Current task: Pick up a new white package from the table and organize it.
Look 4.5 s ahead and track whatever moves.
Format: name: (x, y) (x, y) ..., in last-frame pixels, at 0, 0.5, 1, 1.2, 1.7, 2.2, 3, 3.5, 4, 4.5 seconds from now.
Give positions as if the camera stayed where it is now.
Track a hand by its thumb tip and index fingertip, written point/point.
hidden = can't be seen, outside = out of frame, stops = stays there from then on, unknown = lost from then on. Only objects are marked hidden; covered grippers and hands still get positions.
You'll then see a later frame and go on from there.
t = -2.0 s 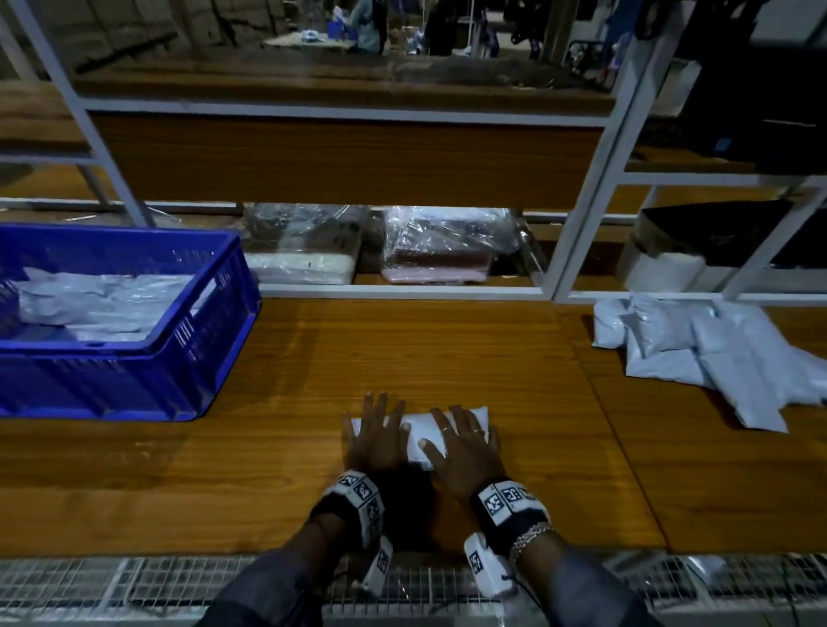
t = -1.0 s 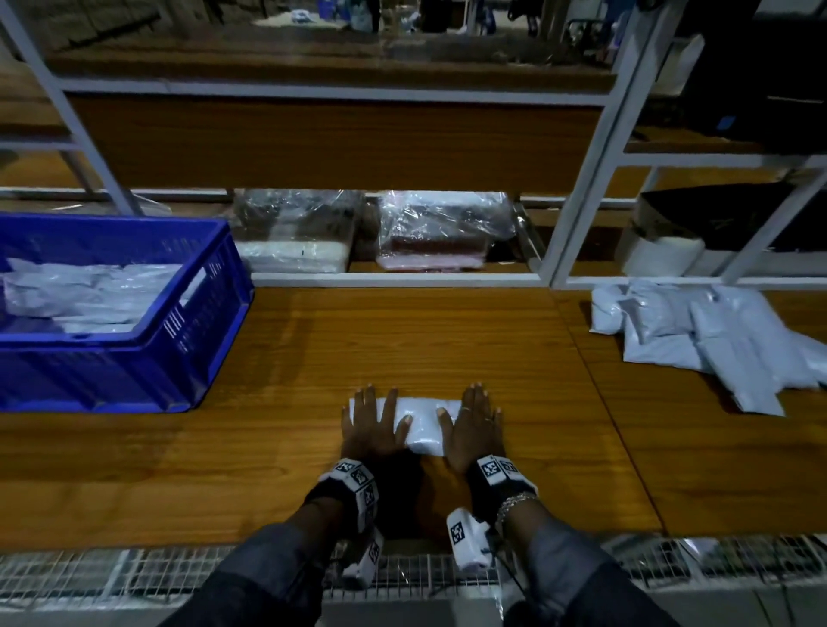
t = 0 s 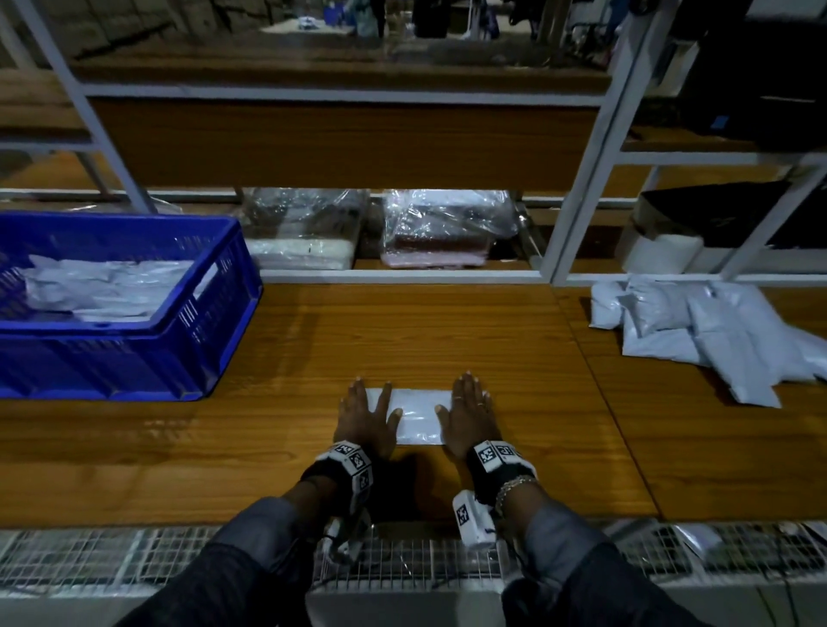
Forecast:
left hand: (398, 409)/(384, 381) (403, 411)/(395, 386) (411, 426)/(408, 404) (411, 416)/(402, 383) (410, 418)/(375, 387) (416, 447)/(418, 420) (369, 440)/(384, 422) (366, 413)/(345, 383) (387, 411)/(388, 401) (389, 410)/(389, 389)
right hand: (441, 405)/(462, 377) (433, 406)/(442, 377) (419, 416)/(422, 386) (425, 409)/(438, 379) (437, 419)/(450, 390) (427, 436)/(429, 401) (463, 433)/(453, 414) (459, 401)/(476, 376) (404, 422)/(401, 395) (409, 411)/(419, 375)

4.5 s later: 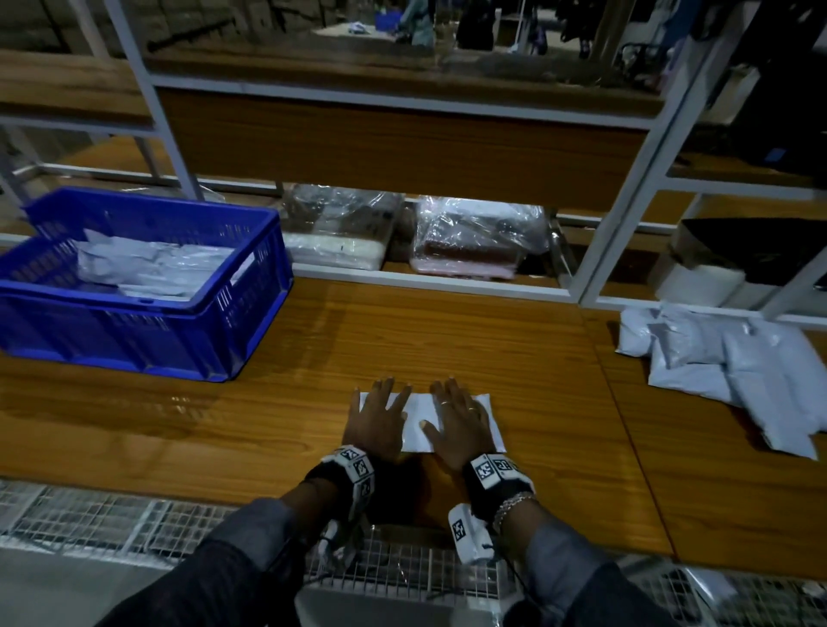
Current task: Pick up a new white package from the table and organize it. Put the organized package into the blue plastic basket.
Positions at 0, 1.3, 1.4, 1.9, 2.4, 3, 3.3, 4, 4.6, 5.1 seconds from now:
white plastic package: (423, 421) (427, 421) (422, 417) (426, 415) (421, 416) (423, 415) (420, 417) (416, 422) (345, 369) (121, 278)
left hand: (405, 412)/(406, 391) (420, 423)/(409, 396) (418, 418)/(393, 387) (419, 415)/(392, 387) (418, 429)/(413, 407) (419, 416)/(404, 406) (411, 413)/(405, 410) (397, 460)/(394, 398) (308, 367)/(304, 364) (81, 288)/(76, 278)
right hand: (424, 415)/(437, 381) (429, 417)/(437, 387) (436, 415)/(456, 384) (441, 410)/(467, 385) (426, 427)/(427, 412) (434, 420)/(444, 390) (424, 440)/(427, 432) (442, 453)/(433, 397) (391, 376)/(393, 362) (194, 292)/(206, 284)

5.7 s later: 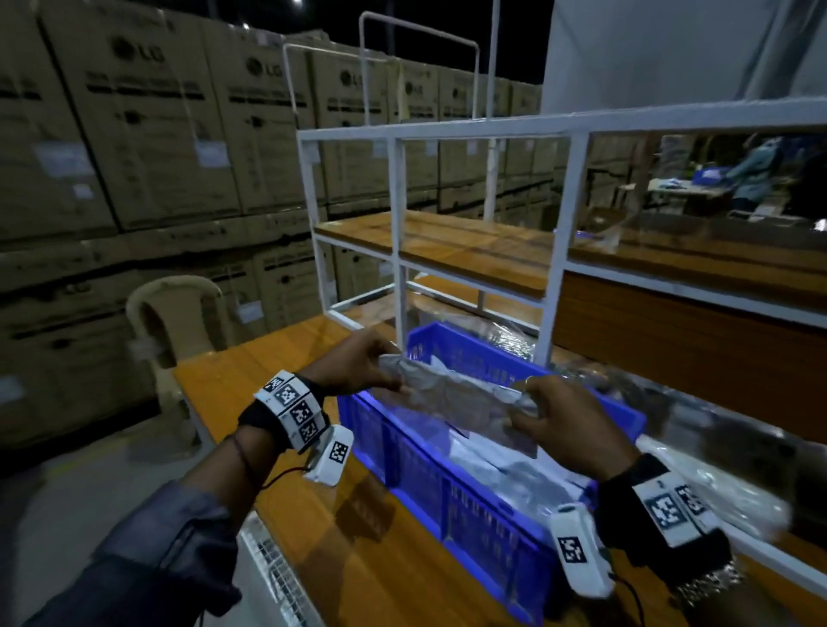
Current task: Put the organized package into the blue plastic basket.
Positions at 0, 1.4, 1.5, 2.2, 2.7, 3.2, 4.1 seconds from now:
white plastic package: (456, 401) (445, 394) (445, 397) (443, 404) (445, 400) (433, 398) (433, 398)
left hand: (406, 389)/(403, 377) (416, 385)/(427, 374) (415, 389)/(425, 378) (428, 394)/(425, 386) (431, 396)/(421, 400) (433, 359)/(427, 365) (572, 483)/(572, 497)
right hand: (503, 419)/(515, 407) (465, 411)/(479, 400) (464, 417)/(474, 409) (459, 419)/(478, 401) (469, 421)/(484, 389) (459, 406)/(480, 388) (618, 581)/(623, 594)

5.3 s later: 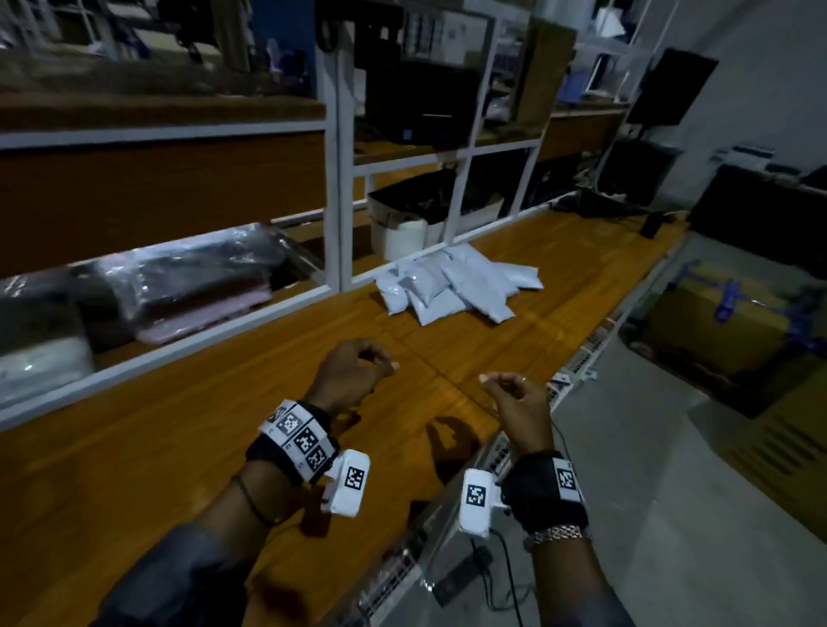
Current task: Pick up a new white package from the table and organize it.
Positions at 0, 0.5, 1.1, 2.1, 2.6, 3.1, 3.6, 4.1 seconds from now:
white plastic package: (477, 290) (477, 290) (468, 277) (396, 359) (300, 473) (300, 471) stops
left hand: (399, 362)/(392, 362) (417, 286)/(415, 282) (466, 274)/(459, 266) (401, 394)/(382, 343) (293, 499)/(252, 474) unknown
right hand: (483, 378)/(486, 381) (505, 293)/(515, 292) (472, 301)/(491, 294) (422, 372)/(410, 340) (337, 472)/(303, 442) unknown

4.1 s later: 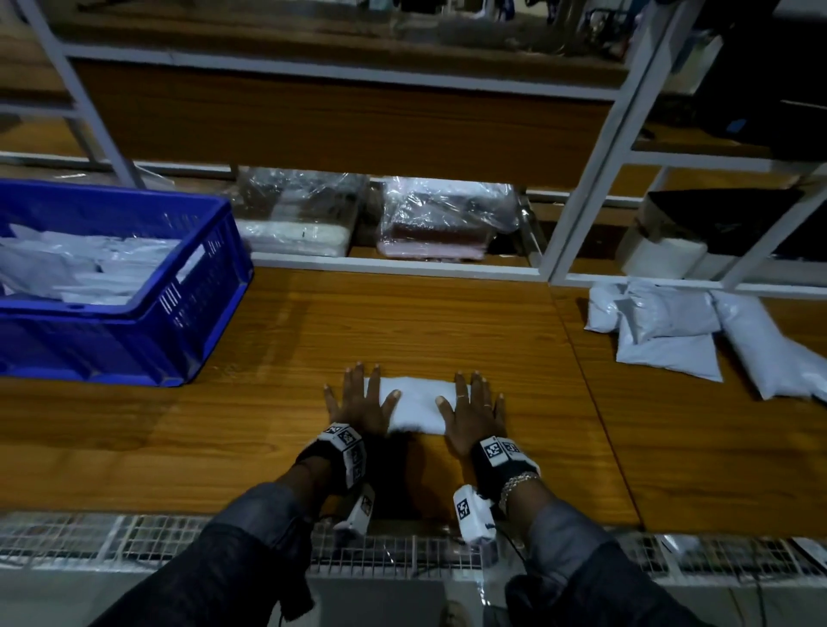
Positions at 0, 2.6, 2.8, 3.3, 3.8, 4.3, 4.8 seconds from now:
left hand: (402, 394)/(379, 372) (405, 397)/(403, 401) (412, 395)/(391, 375) (404, 397)/(381, 408) (404, 391)/(390, 412) (411, 402)/(398, 409) (406, 425)/(391, 378)
right hand: (441, 397)/(460, 372) (416, 407)/(414, 375) (427, 397)/(433, 369) (429, 393)/(442, 368) (437, 394)/(457, 369) (416, 413)/(418, 395) (431, 430)/(439, 378)

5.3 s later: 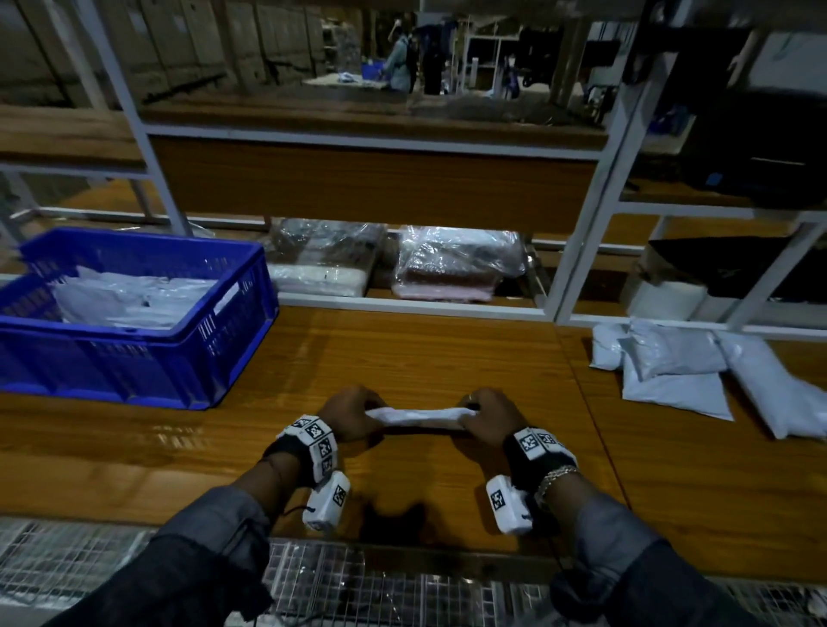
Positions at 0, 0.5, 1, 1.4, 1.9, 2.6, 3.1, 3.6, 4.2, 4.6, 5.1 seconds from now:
left hand: (384, 429)/(385, 425) (394, 420)/(372, 387) (408, 402)/(390, 380) (411, 409)/(396, 411) (412, 405)/(402, 414) (401, 410)/(382, 384) (403, 405)/(389, 377) (414, 420)/(412, 396) (411, 413)/(409, 387) (406, 406)/(398, 377) (407, 409)/(409, 381)
right hand: (461, 418)/(456, 416) (454, 401)/(452, 378) (436, 407)/(444, 387) (433, 407)/(443, 384) (424, 408)/(422, 385) (441, 404)/(459, 382) (438, 404)/(449, 380) (425, 414)/(424, 390) (420, 418)/(427, 388) (425, 416)/(448, 385) (428, 415)/(438, 387)

